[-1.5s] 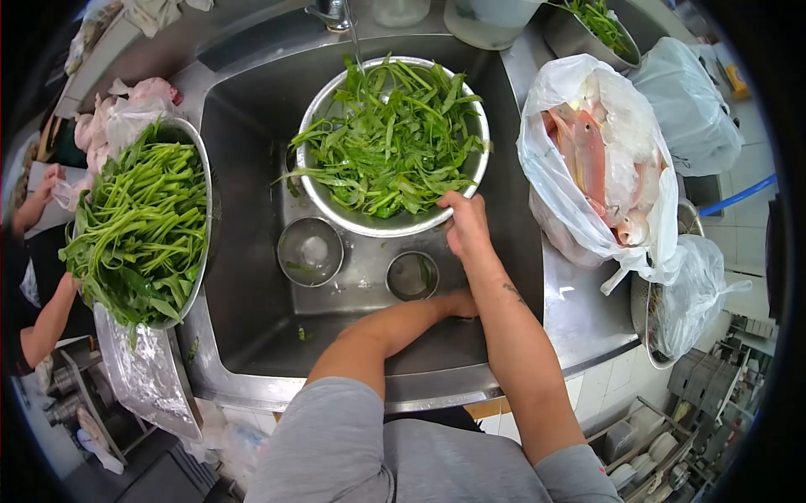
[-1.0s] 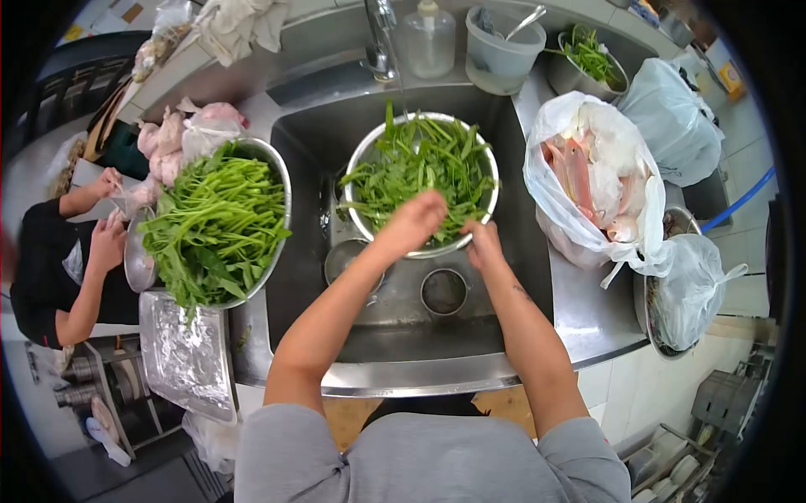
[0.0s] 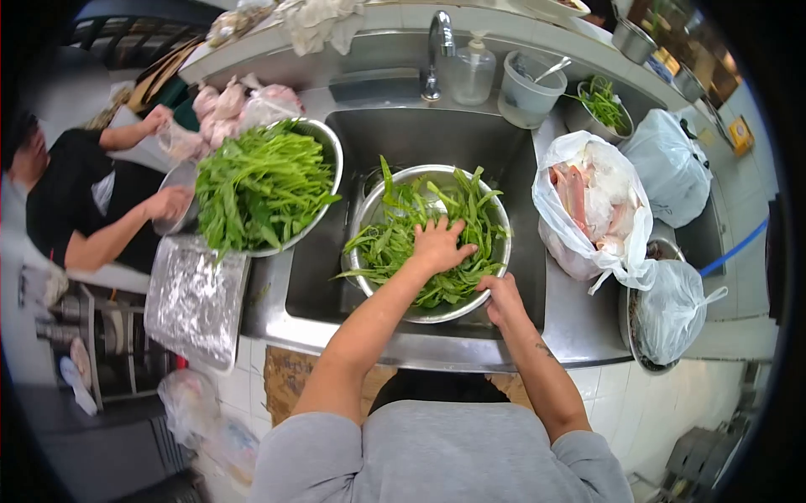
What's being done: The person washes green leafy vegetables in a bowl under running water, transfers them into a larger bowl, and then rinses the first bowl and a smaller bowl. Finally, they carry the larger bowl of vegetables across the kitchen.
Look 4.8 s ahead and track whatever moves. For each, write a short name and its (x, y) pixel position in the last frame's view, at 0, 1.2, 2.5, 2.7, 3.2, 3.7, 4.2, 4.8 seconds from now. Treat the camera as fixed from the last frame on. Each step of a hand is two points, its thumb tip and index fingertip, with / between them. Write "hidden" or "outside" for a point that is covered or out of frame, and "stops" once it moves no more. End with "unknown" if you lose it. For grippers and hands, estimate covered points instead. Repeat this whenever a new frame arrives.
large steel bowl: (429, 244) (407, 322) (387, 223) (378, 238) (357, 343) outside outside outside
loose green leaf trimmings: (426, 245) (387, 288) (380, 263) (380, 263) (377, 317) (233, 478) outside outside
small clump of green scraps: hidden (518, 236) (444, 194) (444, 167) hidden hidden hidden hidden
left hand: (476, 249)/(462, 223) (368, 347)/(374, 350) (347, 313)/(349, 316) (347, 311)/(349, 315) (358, 364)/(363, 367) (256, 498)/(259, 497) outside outside
right hand: (480, 285)/(480, 268) (476, 305)/(458, 301) (439, 186)/(441, 188) (441, 158)/(442, 167) (378, 270)/(374, 263) (263, 295)/(269, 290) (184, 337)/(196, 325) (194, 391)/(200, 388)

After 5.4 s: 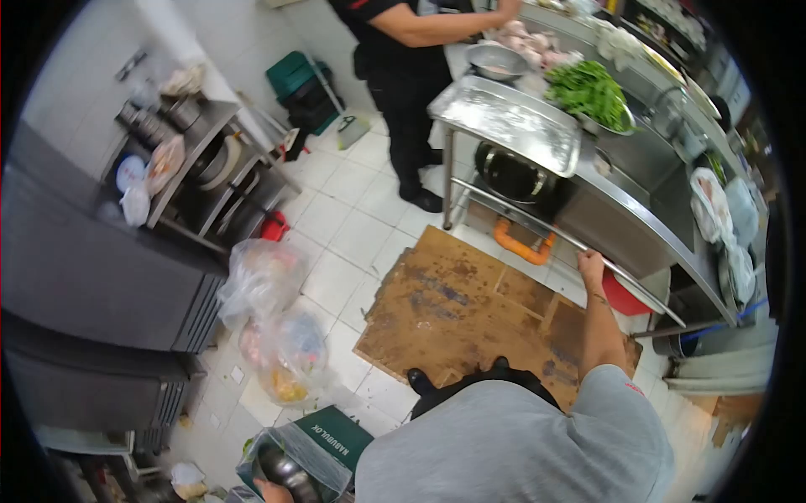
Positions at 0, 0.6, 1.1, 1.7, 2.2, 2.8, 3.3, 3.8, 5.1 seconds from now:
large steel bowl: (290, 475) (581, 193) (677, 183) (664, 168) (659, 169) (664, 143) (664, 143) hidden hidden
steel colander of green stalks: (591, 97) (591, 97) (591, 97) (591, 97) (591, 97) (594, 104) (610, 128) (619, 130) (300, 179)
left hand: (266, 478)/(259, 479) (439, 246)/(418, 232) (643, 179)/(642, 177) (630, 172)/(628, 173) (627, 184)/(621, 187) (605, 126)/(603, 130) (610, 151)/(608, 151) (616, 158)/(610, 157) (314, 226)/(318, 222)
right hand: (580, 250)/(583, 258) (666, 312)/(662, 321) (695, 230)/(691, 232) (687, 180)/(687, 184) (664, 129)/(669, 124) (655, 130)/(653, 130) (645, 120)/(644, 124) (647, 100)/(640, 98) (427, 67)/(423, 69)

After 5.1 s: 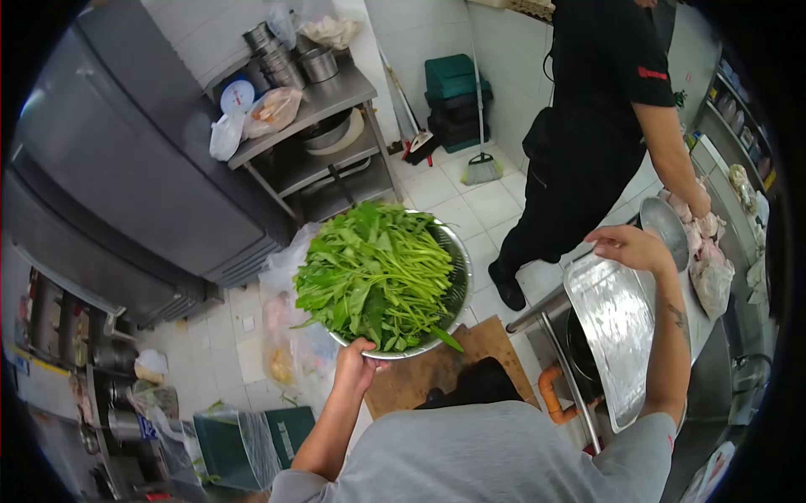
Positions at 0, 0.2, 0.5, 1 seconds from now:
steel colander of green stalks: (383, 279) (363, 221) (341, 148) (337, 90)
left hand: (368, 341)/(375, 337) (350, 277)/(358, 271) (332, 193)/(336, 189) (331, 116)/(332, 115)
right hand: (600, 250)/(593, 242) (545, 189)/(538, 185) (474, 116)/(474, 118) (464, 21)/(463, 23)

